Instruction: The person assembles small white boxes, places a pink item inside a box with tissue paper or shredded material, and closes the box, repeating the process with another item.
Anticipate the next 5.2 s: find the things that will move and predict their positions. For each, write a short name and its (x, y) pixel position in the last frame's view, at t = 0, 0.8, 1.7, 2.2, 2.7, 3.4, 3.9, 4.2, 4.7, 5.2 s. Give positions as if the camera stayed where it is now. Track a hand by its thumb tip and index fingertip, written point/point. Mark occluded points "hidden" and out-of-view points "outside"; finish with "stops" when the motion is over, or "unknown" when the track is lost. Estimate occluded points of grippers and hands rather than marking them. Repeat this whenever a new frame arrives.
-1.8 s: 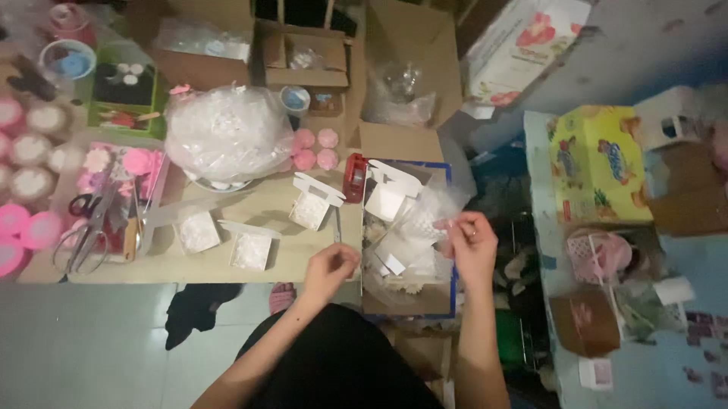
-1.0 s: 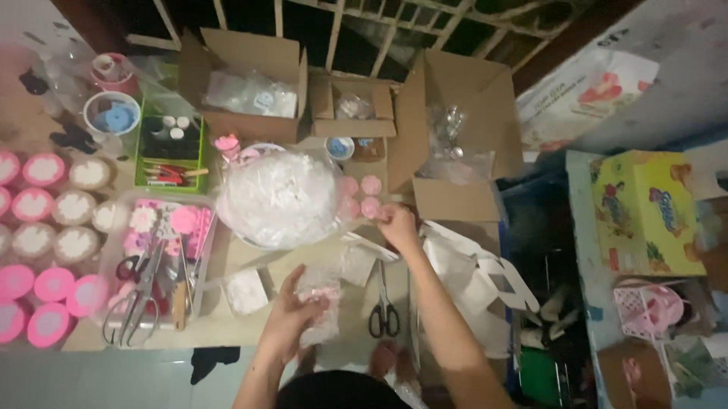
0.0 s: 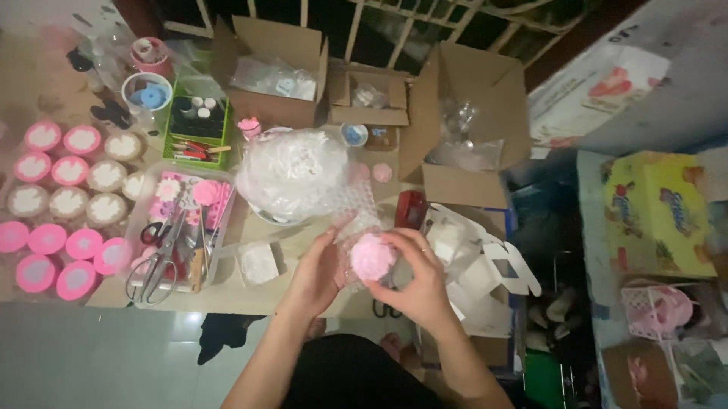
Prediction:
pink flower candle: (371, 257) (380, 304) (367, 290) (359, 237) (361, 242) (380, 232) (459, 295) (480, 318) (487, 333) (496, 304)
small white window box: (364, 243) (364, 243) (364, 243) (364, 243) (363, 238) (388, 230) (503, 329) (538, 369) (549, 391) (537, 346)
bubble wrap piece: (357, 227) (378, 268) (365, 288) (358, 240) (360, 245) (377, 234) (438, 279) (453, 296) (458, 307) hidden
left hand: (331, 229)/(357, 212) (371, 291)/(378, 250) (362, 296)/(344, 272) (333, 303)/(331, 297) (362, 282)/(345, 265) (383, 238)/(357, 224) (440, 283)/(437, 254) (457, 304)/(448, 269) (462, 311)/(451, 273) (440, 286)/(440, 251)
right hand: (371, 281)/(383, 237) (395, 247)/(395, 229) (377, 289)/(372, 283) (358, 244)/(370, 243) (365, 248)/(371, 254) (390, 264)/(392, 257) (447, 354)/(515, 243) (447, 353)/(513, 275) (440, 349)/(479, 276) (467, 318)/(512, 252)

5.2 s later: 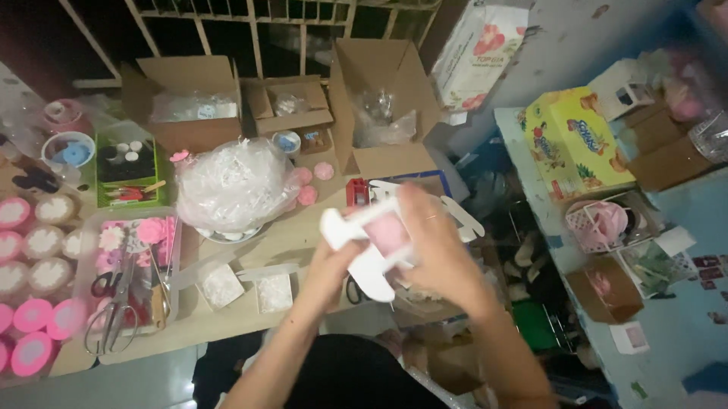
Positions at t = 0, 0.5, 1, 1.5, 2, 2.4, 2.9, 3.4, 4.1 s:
pink flower candle: (387, 233) (387, 227) (403, 219) (463, 218) (529, 226) (564, 239) (565, 331) (594, 383) hidden
small white window box: (381, 237) (386, 231) (405, 218) (464, 221) (535, 229) (572, 244) (563, 329) (596, 384) hidden
left hand: (362, 243)/(359, 214) (362, 249)/(346, 193) (403, 243)/(371, 211) (452, 245)/(422, 211) (513, 249)/(485, 213) (544, 253)/(525, 231) (535, 348)/(545, 310) (466, 273)/(470, 256) (297, 261)/(307, 271)
right hand: (395, 264)/(405, 191) (398, 259)/(399, 215) (411, 251)/(460, 215) (441, 266)/(498, 217) (495, 271)/(567, 234) (538, 294)/(607, 243) (539, 360)/(557, 317) (580, 390)/(601, 386) (422, 257)/(425, 239)

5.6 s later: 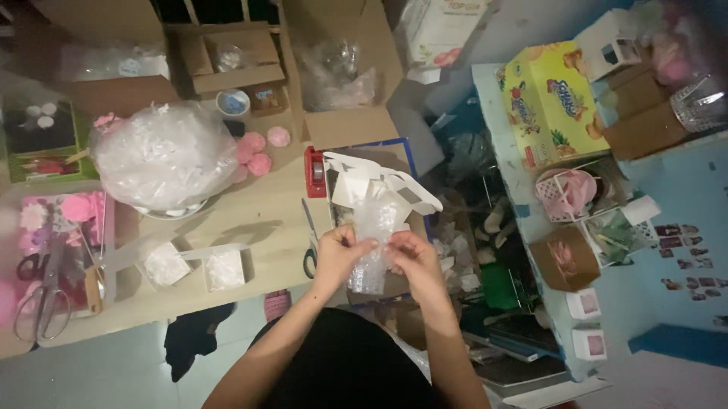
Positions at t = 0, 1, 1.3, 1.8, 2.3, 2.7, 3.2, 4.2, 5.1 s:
pink flower candle: (279, 136) (279, 136) (272, 139) (207, 225) (224, 237) (236, 245) (234, 257) (225, 268) (216, 273)
bubble wrap piece: (374, 239) (221, 302) (197, 275) (237, 230) (264, 212) (263, 208) (269, 230) (246, 260) (232, 272)
left hand: (373, 243)/(350, 251) (207, 285)/(211, 290) (184, 281)/(193, 278) (225, 224)/(233, 214) (252, 210)/(271, 205) (256, 213)/(274, 209) (267, 248)/(275, 217) (239, 267)/(225, 251) (236, 286)/(218, 287)
right hand: (389, 249)/(391, 241) (276, 145)/(271, 127) (281, 149)/(283, 139) (262, 250)/(244, 208) (273, 249)/(268, 205) (266, 260)/(261, 214) (285, 247)/(293, 188) (266, 256)/(264, 250) (244, 275)/(254, 268)

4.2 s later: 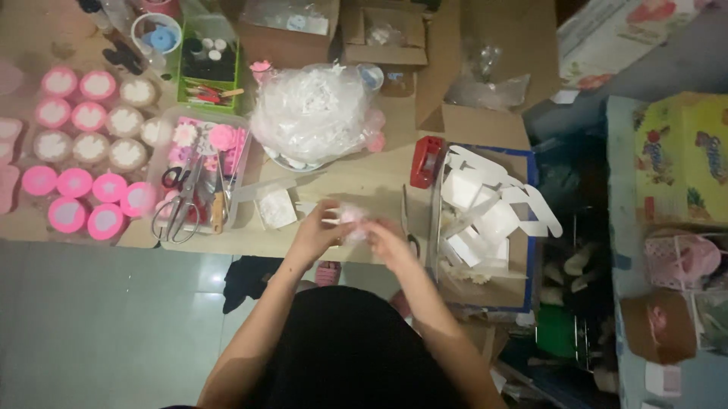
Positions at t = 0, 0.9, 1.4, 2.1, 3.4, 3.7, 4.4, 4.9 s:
pink flower candle: (351, 223) (324, 228) (399, 208) (493, 244) (587, 264) (651, 315) outside outside
small white window box: hidden (324, 227) (403, 208) (493, 247) (577, 264) (643, 315) outside outside
bubble wrap piece: (351, 222) (324, 228) (397, 208) (485, 242) hidden hidden hidden hidden
left hand: (352, 226)/(340, 207) (327, 242)/(310, 237) (382, 204)/(387, 191) (471, 240)/(479, 217) (558, 267)/(556, 234) (627, 314)/(658, 256) (718, 355)/(713, 312) outside
right hand: (367, 225)/(363, 218) (333, 234)/(340, 232) (442, 261)/(482, 168) (487, 294)/(528, 209) (558, 296)/(580, 277) (621, 341)/(650, 309) (678, 369)/outside (687, 372)/outside

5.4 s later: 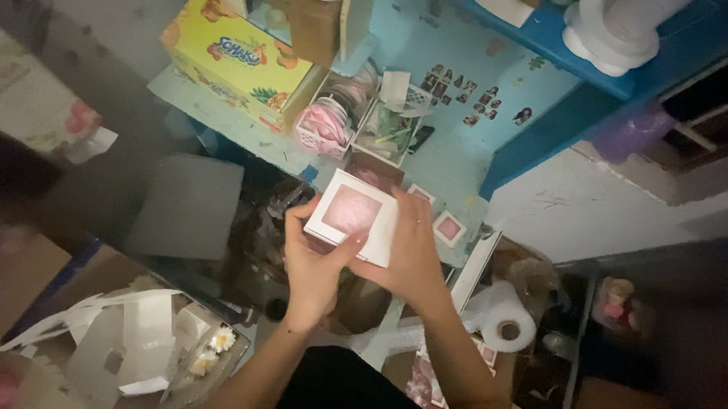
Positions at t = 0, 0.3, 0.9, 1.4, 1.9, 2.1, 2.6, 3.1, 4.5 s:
pink flower candle: (350, 211) (349, 219) (362, 279) (405, 207) (420, 192) stops
small white window box: (350, 215) (348, 223) (357, 280) (405, 208) (421, 194) stops
left hand: (362, 236)/(327, 204) (351, 239)/(328, 208) (353, 306)/(347, 253) (194, 232)/(237, 238) (200, 261)/(200, 254) (159, 303)/(137, 293) outside outside outside
right hand: (351, 261)/(394, 189) (345, 264)/(390, 197) (362, 315)/(365, 259) (403, 229)/(414, 208) (372, 196)/(378, 184) (291, 244)/(289, 231) outside outside outside

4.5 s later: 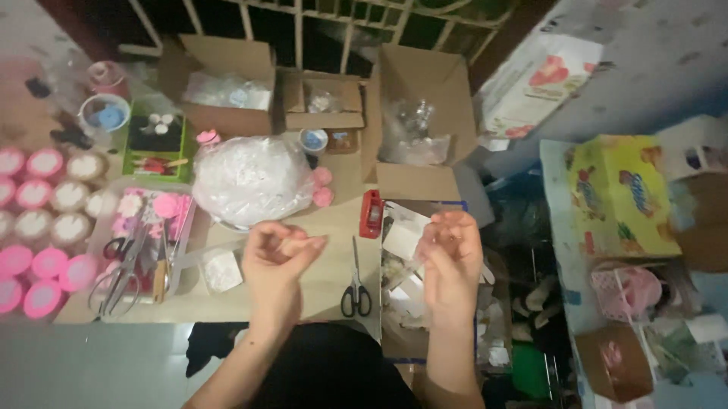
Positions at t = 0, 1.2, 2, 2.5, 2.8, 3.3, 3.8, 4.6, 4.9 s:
plastic bag of white shredded paper: (254, 181) (220, 172) (212, 182) stops
pink flower candle: hidden hidden hidden (318, 175) (345, 182) (345, 175) stops
pink flower candle: hidden hidden hidden (303, 204) (305, 207) (322, 250) (299, 269) (348, 265) (381, 274)
left hand: (317, 245)/(290, 232) (201, 335)/(177, 339) (254, 294)/(251, 288) (308, 220)/(307, 192) (315, 216)/(302, 194) (331, 254)/(302, 232) (310, 277)/(291, 255) (342, 255)/(347, 246) (367, 249)/(389, 257)
right hand: (426, 245)/(447, 219) (271, 160)/(266, 160) (292, 198)/(297, 196) (316, 191)/(324, 170) (337, 187)/(357, 176) (337, 240)/(347, 232) (393, 282)/(396, 276) (441, 286)/(455, 282) (426, 280)/(428, 257)

